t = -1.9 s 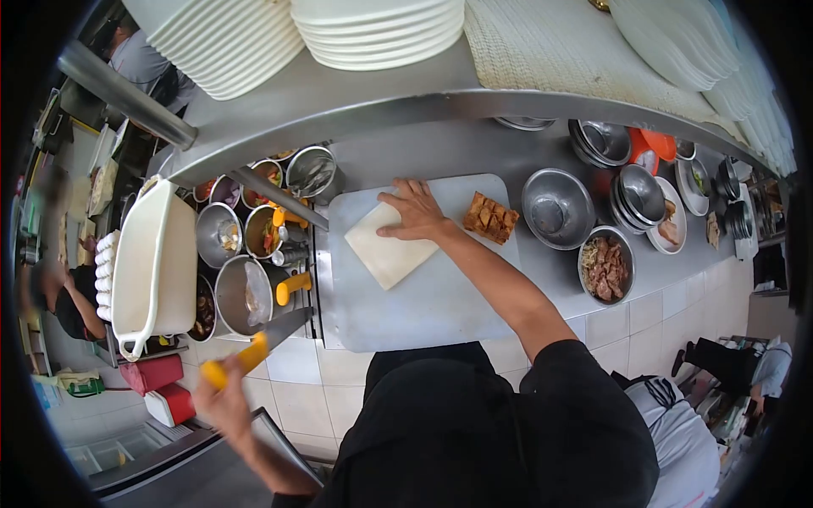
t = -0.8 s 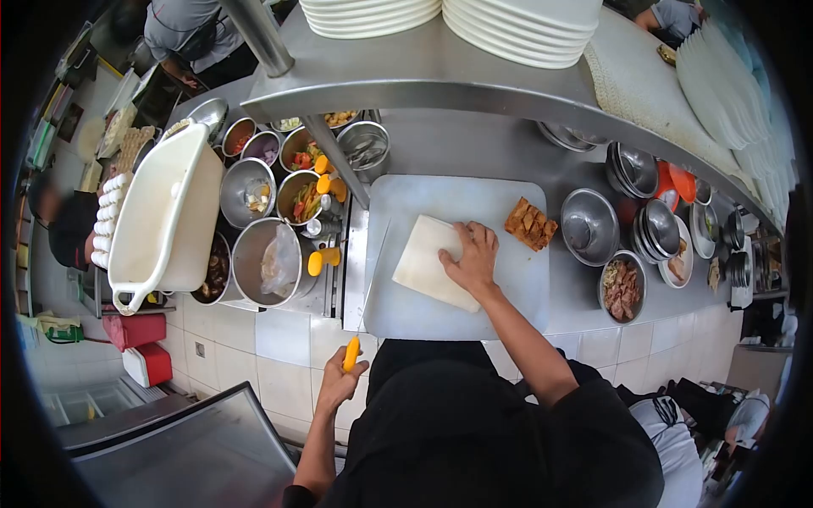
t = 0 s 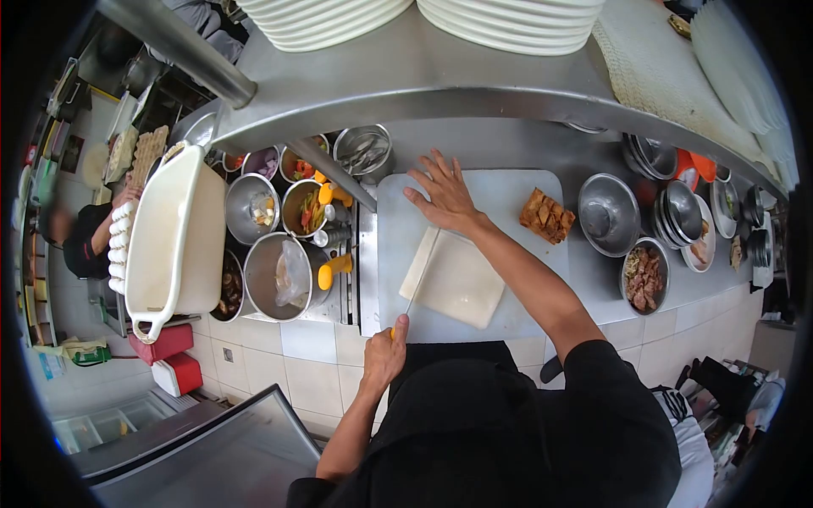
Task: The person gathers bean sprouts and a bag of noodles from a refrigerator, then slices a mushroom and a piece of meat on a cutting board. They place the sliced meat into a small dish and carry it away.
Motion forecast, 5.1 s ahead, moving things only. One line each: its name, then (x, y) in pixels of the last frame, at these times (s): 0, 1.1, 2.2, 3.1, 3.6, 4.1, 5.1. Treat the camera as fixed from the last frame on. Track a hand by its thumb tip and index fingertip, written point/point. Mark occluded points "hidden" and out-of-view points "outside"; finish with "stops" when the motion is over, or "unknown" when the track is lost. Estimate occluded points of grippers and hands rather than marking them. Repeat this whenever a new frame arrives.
yellow-handled chef's knife: (414, 292) (417, 289) (415, 284) (434, 292) (443, 310) (449, 303) (463, 314)
left hand: (404, 312)/(398, 344) (407, 315)/(396, 346) (409, 300)/(398, 332) (429, 316)/(410, 339) (433, 327)/(419, 355) (440, 329)/(420, 349) (452, 339)/(430, 359)
right hand: (406, 188)/(413, 169) (406, 195)/(404, 170) (413, 186)/(408, 163) (433, 206)/(428, 182) (447, 209)/(443, 189) (458, 215)/(452, 191) (475, 230)/(468, 207)

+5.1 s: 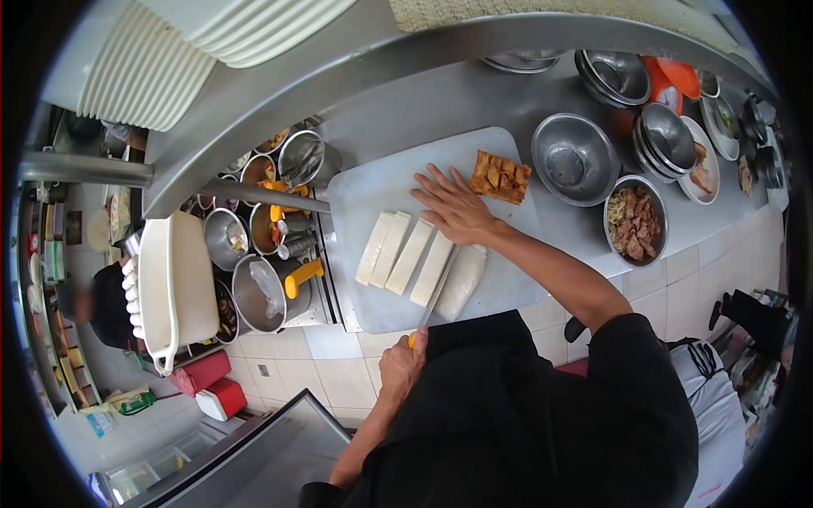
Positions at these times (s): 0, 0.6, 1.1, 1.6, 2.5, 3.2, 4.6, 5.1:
yellow-handled chef's knife: (434, 296) (443, 309) (443, 305) (429, 290) (322, 357) (306, 295) stops
white block of rice noodle sheets: (420, 263) (420, 263) (420, 263) (420, 263) (420, 263) (409, 250) (413, 235) (576, 154)
left hand: (422, 325)/(410, 346) (424, 336)/(416, 364) (434, 336)/(418, 355) (407, 336)/(405, 358) (306, 387)/(322, 406) (366, 265)/(345, 244) (400, 232)/(408, 227) (584, 137)/(567, 141)
right hand: (422, 211)/(414, 187) (435, 222)/(430, 199) (437, 227)/(426, 206) (475, 305)/(485, 312) (441, 302)/(440, 294) (428, 246)/(458, 238) (411, 243)/(426, 231) (583, 148)/(587, 142)

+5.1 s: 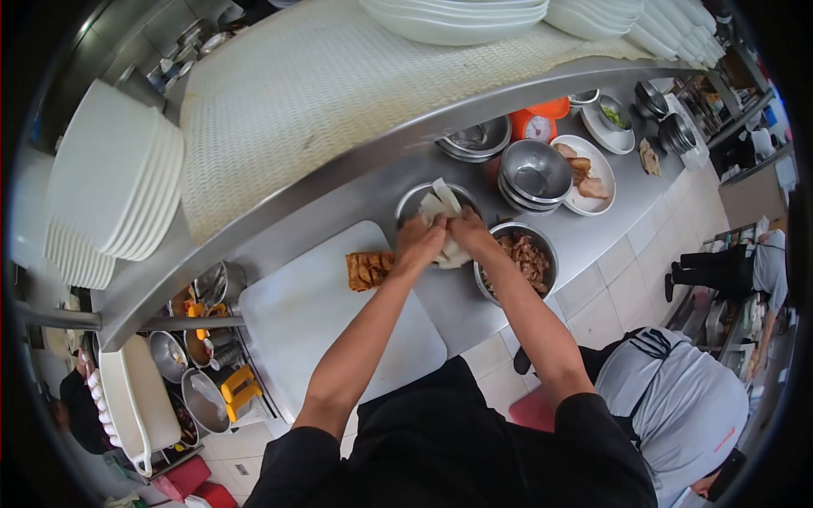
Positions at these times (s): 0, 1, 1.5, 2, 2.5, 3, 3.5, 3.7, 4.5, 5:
white block of rice noodle sheets: (443, 222) (388, 187) (383, 193) hidden hidden hidden hidden hidden hidden hidden
steel mixing bowl: (434, 216) (393, 191) (384, 193) hidden hidden hidden hidden hidden hidden hidden
steel bowl of meat and bean sprouts: (516, 264) (516, 264) (516, 265) (374, 209) (304, 217) (287, 232) stops
left hand: (438, 211)/(428, 216) (354, 363)/(350, 364) (330, 328)/(338, 338) (323, 374)/(334, 380) (288, 435)/(288, 437) (245, 417)/(227, 418) (262, 465)/(265, 464) (273, 474)/(278, 473) (270, 461)/(275, 461) (240, 409)/(224, 404)
right hand: (447, 217)/(455, 205) (402, 243)/(389, 209) (534, 284)/(533, 288) (408, 207)/(408, 218) (320, 210)/(327, 215) (248, 309)/(240, 297) (201, 456)/(186, 441) (198, 447)/(184, 432) (207, 456)/(194, 455) (313, 341)/(304, 330)

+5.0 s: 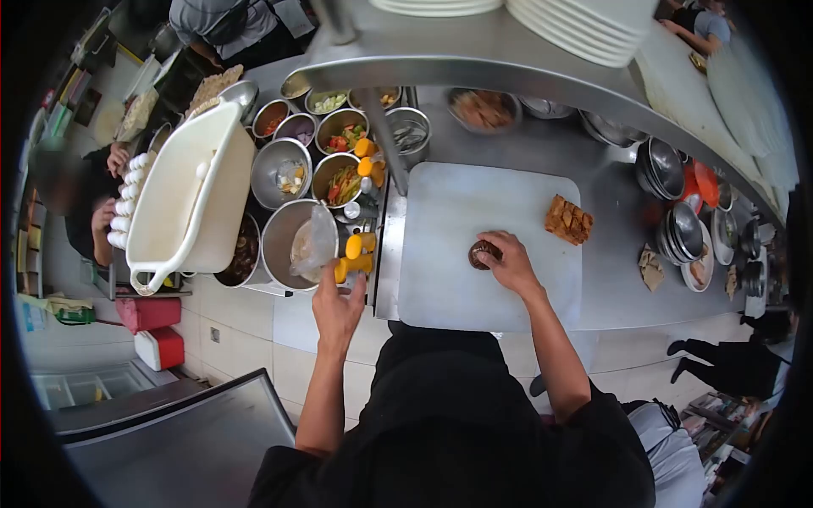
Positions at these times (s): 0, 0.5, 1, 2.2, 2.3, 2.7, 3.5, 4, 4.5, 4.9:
yellow-handled chef's knife: (353, 265) (332, 277) (369, 286) (446, 266) (443, 271) (450, 261) (458, 255) (462, 247) (465, 246) (464, 253)
dark shiitake mushroom: (483, 254) (487, 253) (485, 254) (470, 269) stops
left hand: (355, 273)/(336, 258) (306, 275)/(295, 275) (289, 349)/(271, 346) (432, 295)/(422, 322) (431, 301)/(422, 326) (440, 293)/(429, 315) (446, 287)/(436, 306) (450, 277)/(440, 302) (452, 275)/(443, 300) (451, 291)/(442, 312)
right hand: (484, 248)/(482, 233) (503, 255)/(501, 230) (481, 264)/(484, 241) (465, 280)/(462, 271) (465, 280)/(463, 271) (467, 279)/(463, 271) (467, 281)/(464, 273) (467, 280)/(465, 272) stops

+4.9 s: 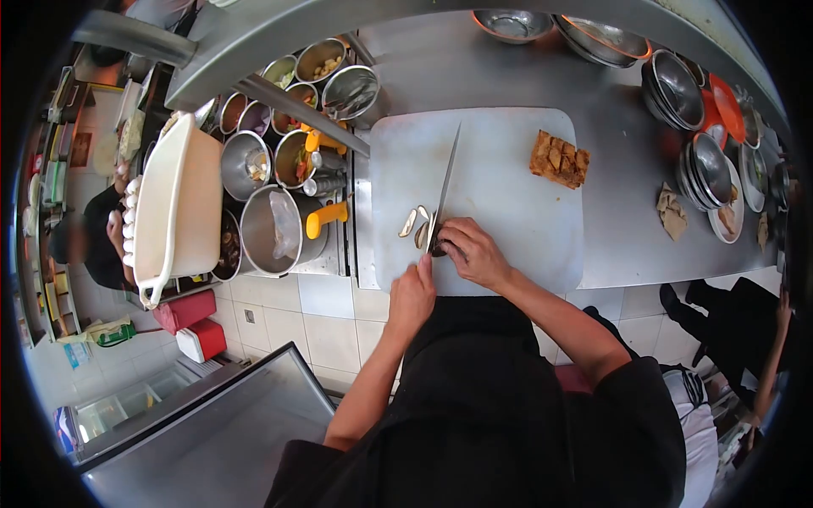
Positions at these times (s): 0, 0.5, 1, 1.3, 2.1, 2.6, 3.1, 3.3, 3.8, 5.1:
yellow-handled chef's knife: (440, 211) (444, 198) (446, 202) (450, 207) (451, 221) (410, 208) (399, 239) (400, 257) (431, 237) (419, 122)
dark shiitake mushroom: (429, 234) (429, 234) (429, 234) (429, 234) (429, 234) (429, 224) (428, 222) (422, 223) (449, 181) (389, 3)
left hand: (423, 256)/(422, 278) (427, 238)/(428, 262) (428, 247)/(430, 272) (437, 255)/(434, 275) (439, 264)/(439, 282) (398, 253)/(386, 272) (384, 262)/(404, 292) (380, 282)/(403, 318) (408, 252)/(422, 295) (433, 174)/(443, 201)
right hand: (446, 244)/(443, 233) (448, 242)/(446, 232) (452, 244)/(450, 237) (454, 244)/(452, 237) (460, 245)/(456, 241) (431, 262)/(429, 246) (427, 219)/(441, 187) (407, 221)/(425, 191) (441, 167)/(452, 147) (439, 37)/(428, 41)

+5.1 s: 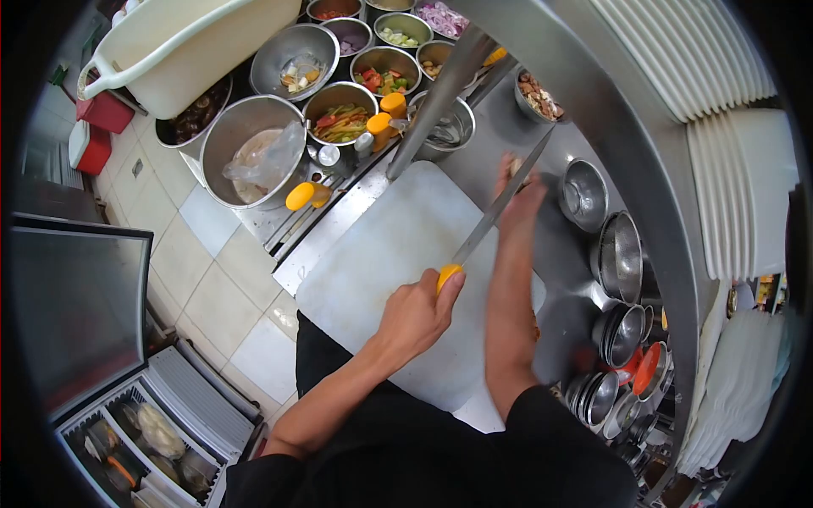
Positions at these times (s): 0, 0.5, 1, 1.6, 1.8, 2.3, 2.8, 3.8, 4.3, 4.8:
yellow-handled chef's knife: (485, 224) (408, 284) (377, 273) (387, 259) (391, 263) (387, 259) (384, 270) (413, 325) (399, 339) (443, 309)
small white square dish: hidden hidden hidden hidden hidden (678, 411) (549, 392) (538, 387) stops
golden-brown fried meat piece: (519, 323) (519, 323) (519, 323) (519, 323) (519, 323) (519, 323) (519, 323) (433, 305) stops
left hand: (457, 274)/(434, 292) (381, 328)/(363, 346) (351, 308)/(326, 318) (353, 303)/(323, 293) (357, 306)/(328, 298) (355, 301)/(330, 302) (358, 308)/(342, 315) (365, 353)/(336, 364) (361, 361)/(326, 369) (407, 332)/(373, 341)
right hand: (534, 158)/(524, 151) (610, 133)/(599, 119) (625, 402)/(631, 405) unknown

